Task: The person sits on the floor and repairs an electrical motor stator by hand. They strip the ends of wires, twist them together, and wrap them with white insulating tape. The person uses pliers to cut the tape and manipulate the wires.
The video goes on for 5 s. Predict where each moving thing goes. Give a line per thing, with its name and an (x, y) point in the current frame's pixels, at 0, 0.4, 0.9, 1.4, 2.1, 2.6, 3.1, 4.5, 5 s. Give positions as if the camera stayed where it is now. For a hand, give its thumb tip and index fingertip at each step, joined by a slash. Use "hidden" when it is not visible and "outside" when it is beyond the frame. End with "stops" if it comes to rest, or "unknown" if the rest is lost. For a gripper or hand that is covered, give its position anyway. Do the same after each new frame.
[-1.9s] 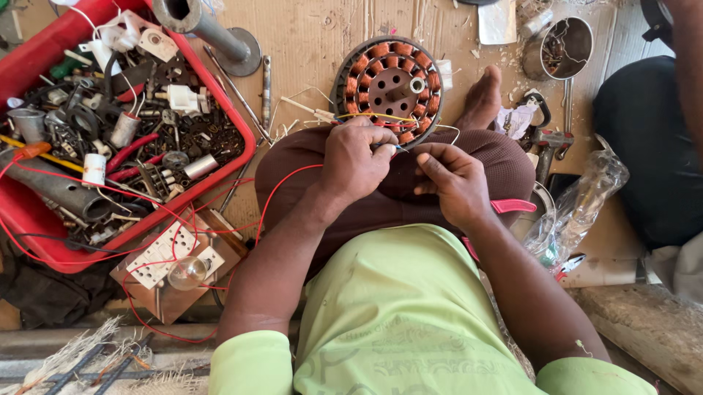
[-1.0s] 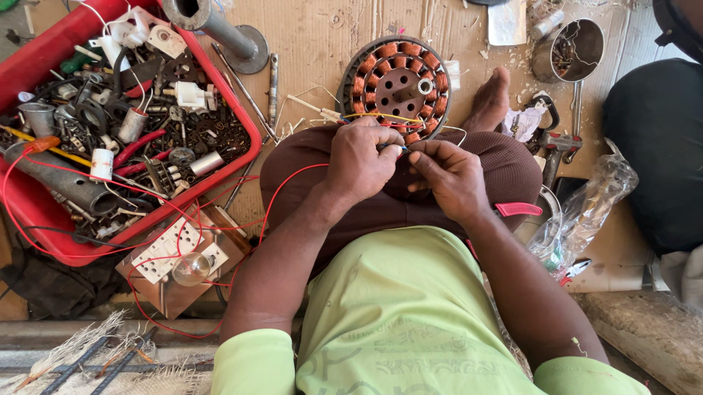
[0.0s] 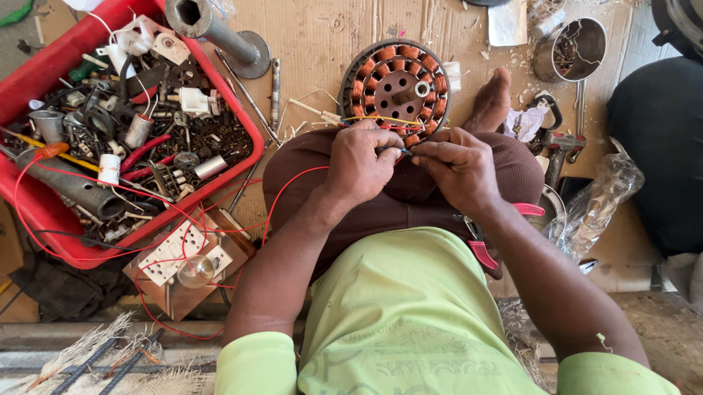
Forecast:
bunch of coloured stator lead wires with white sleeves: (403, 149) (402, 147) (397, 144) (367, 131) (361, 157) (360, 157) (364, 159) (373, 139) (373, 142)
left hand: (397, 151)/(399, 145) (398, 151)/(402, 143) (396, 151)/(401, 139) (324, 117)/(327, 110) (329, 151)/(327, 139) (336, 152)/(333, 140) (346, 152)/(343, 140) (364, 147)/(361, 126) (361, 143)/(362, 127)
right hand: (418, 161)/(417, 148) (409, 160)/(412, 142) (404, 155)/(406, 143) (401, 153)/(406, 144) (361, 174)/(369, 143) (371, 174)/(380, 136) (371, 174)/(373, 154) (379, 149)/(382, 134) (373, 149)/(399, 117)

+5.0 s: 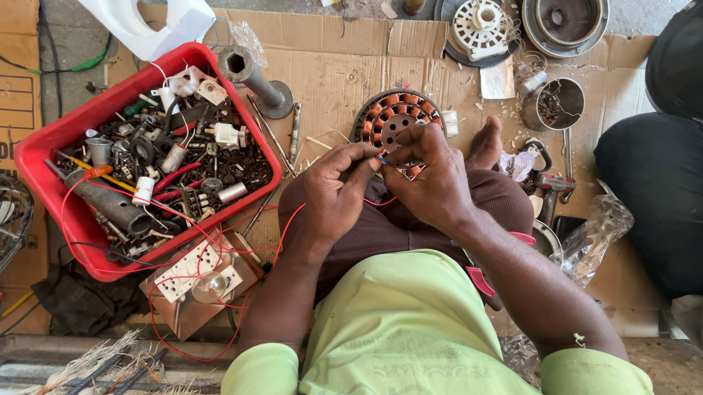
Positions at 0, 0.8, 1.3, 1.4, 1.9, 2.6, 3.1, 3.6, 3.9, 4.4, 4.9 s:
left hand: (374, 161)/(375, 148) (375, 161)/(377, 151) (380, 157)/(377, 150) (379, 157)/(378, 151) (372, 155)/(371, 145) (368, 150)/(369, 142) (372, 151)/(375, 145) (375, 152)/(376, 146) (370, 149)/(371, 143) (369, 146)/(370, 143) (360, 144)/(360, 142)
right hand: (383, 167)/(405, 141) (390, 170)/(384, 139) (392, 173)/(385, 155) (394, 174)/(387, 156) (400, 174)/(393, 160) (425, 174)/(417, 160) (391, 182)/(391, 166) (390, 181)/(390, 168) (408, 179)/(408, 169) (399, 194)/(407, 178) (404, 190)/(408, 176)

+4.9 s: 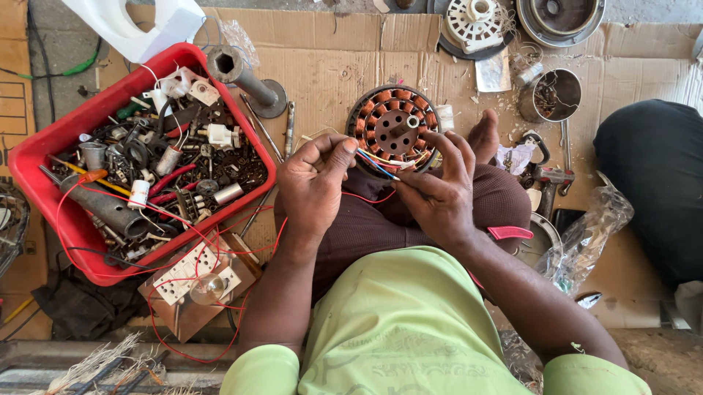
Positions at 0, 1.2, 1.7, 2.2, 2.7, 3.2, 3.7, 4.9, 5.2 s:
bunch of coloured stator lead wires with white sleeves: (377, 161) (375, 163) (360, 172) (386, 159) (399, 157) stops
left hand: (350, 142)/(351, 140) (351, 151)/(352, 144) (317, 160)/(315, 153) (357, 163)/(354, 150) (388, 160)/(390, 151) (388, 160)/(389, 149) (382, 155)/(383, 148) (392, 159)/(394, 148) (395, 161)/(397, 147)
right hand: (398, 188)/(401, 174) (403, 170)/(397, 156) (434, 164)/(428, 146) (435, 160)/(426, 151) (422, 165)/(419, 154) (414, 163)/(416, 150) (412, 161)/(409, 148) stops

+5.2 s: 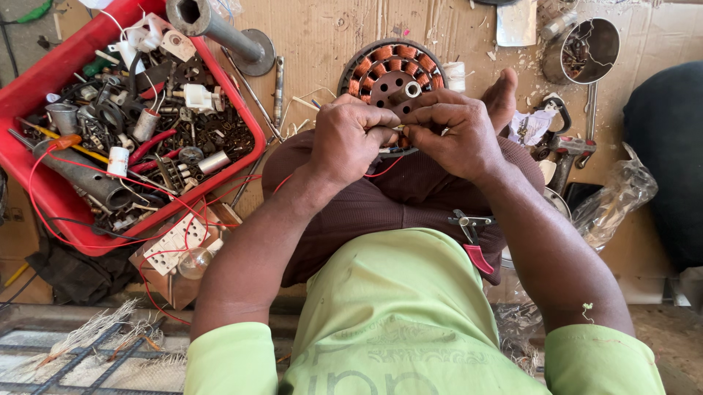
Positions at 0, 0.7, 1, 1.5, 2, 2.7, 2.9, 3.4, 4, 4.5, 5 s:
bunch of coloured stator lead wires with white sleeves: (398, 131) (387, 130) (382, 128) (379, 126) (380, 127) (384, 131) (385, 131) (388, 130) stops
left hand: (395, 135)/(398, 119) (378, 136)/(382, 123) (366, 131)/(369, 120) (361, 127)/(363, 116) (363, 123)/(367, 116) (371, 127)/(371, 122) (373, 126)/(374, 120) (380, 131)/(385, 121) (381, 123)/(387, 121) (384, 130)/(389, 119) (377, 132)/(373, 125)
right hand: (411, 133)/(406, 117) (407, 131)/(402, 115) (407, 125)/(403, 113) (402, 129)/(400, 111) (396, 130)/(395, 114) (397, 132)/(397, 116) (397, 130)/(400, 114) (398, 131)/(401, 115) (400, 128)/(405, 114) (400, 129)/(407, 113) (415, 118)/(417, 106)

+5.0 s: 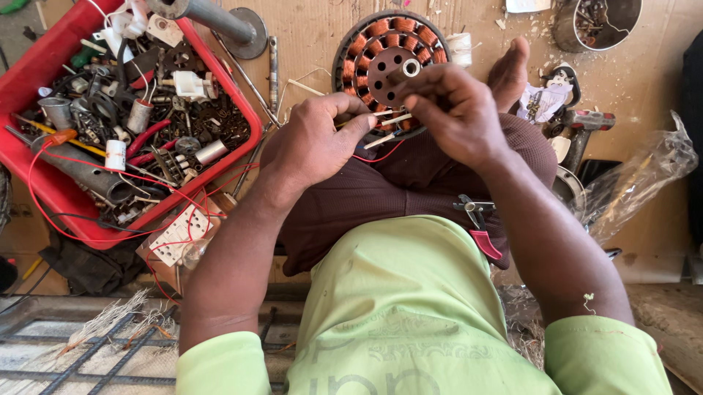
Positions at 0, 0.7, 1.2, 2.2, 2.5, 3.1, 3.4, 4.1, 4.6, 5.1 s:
bunch of coloured stator lead wires with white sleeves: (384, 117) (385, 115) (380, 115) (394, 110) (396, 109) (396, 101) (395, 101) (389, 105) stops
left hand: (371, 118)/(367, 111) (370, 114)/(372, 105) (359, 114)/(353, 94) (394, 123)/(395, 111) (400, 118)/(403, 105) (401, 109)/(398, 107) (401, 108)/(398, 108) (396, 110)/(396, 101) (383, 115)/(389, 96) (377, 110)/(382, 99)
right hand: (410, 101)/(413, 88) (436, 99)/(439, 88) (428, 113)/(429, 101) (417, 120)/(411, 106) (413, 115)/(416, 105) (409, 124)/(411, 104) (407, 118)/(411, 104) (409, 115)/(410, 103) (410, 122)/(412, 103) (408, 117)/(406, 101)

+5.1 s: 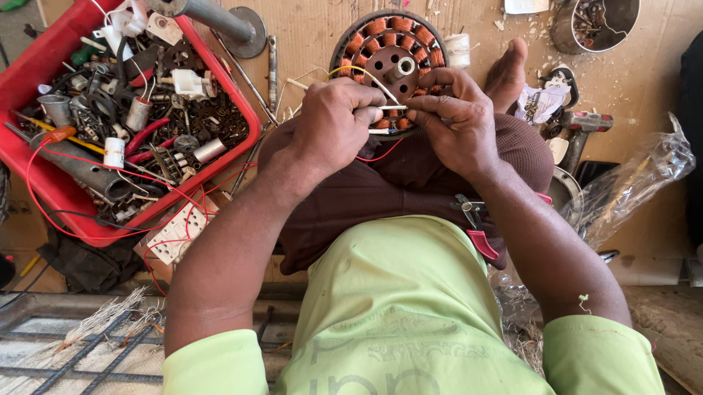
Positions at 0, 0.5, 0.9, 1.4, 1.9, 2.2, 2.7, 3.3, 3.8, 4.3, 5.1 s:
bunch of coloured stator lead wires with white sleeves: (391, 108) (399, 107) (398, 106) (400, 107) (400, 107) (400, 106) (401, 106) (387, 117) (387, 120) (383, 122) (372, 125)
left hand: (379, 109)/(384, 98) (390, 108)/(388, 105) (393, 108)/(394, 100) (390, 106)/(393, 104) (395, 112)/(393, 104) (389, 103)/(393, 102) (394, 105)/(395, 106) (375, 137)/(377, 122) (375, 131)/(381, 121) (383, 134)/(384, 121) (355, 142)/(356, 134)
right hand: (410, 117)/(407, 101) (412, 114)/(413, 100) (411, 114)/(414, 99) (411, 114)/(412, 98) (416, 114)/(415, 96) (417, 117)/(414, 98) (415, 117)/(410, 99) (403, 134)/(401, 118) (402, 136)/(401, 119) (401, 136)/(401, 118) (424, 117)/(425, 102)

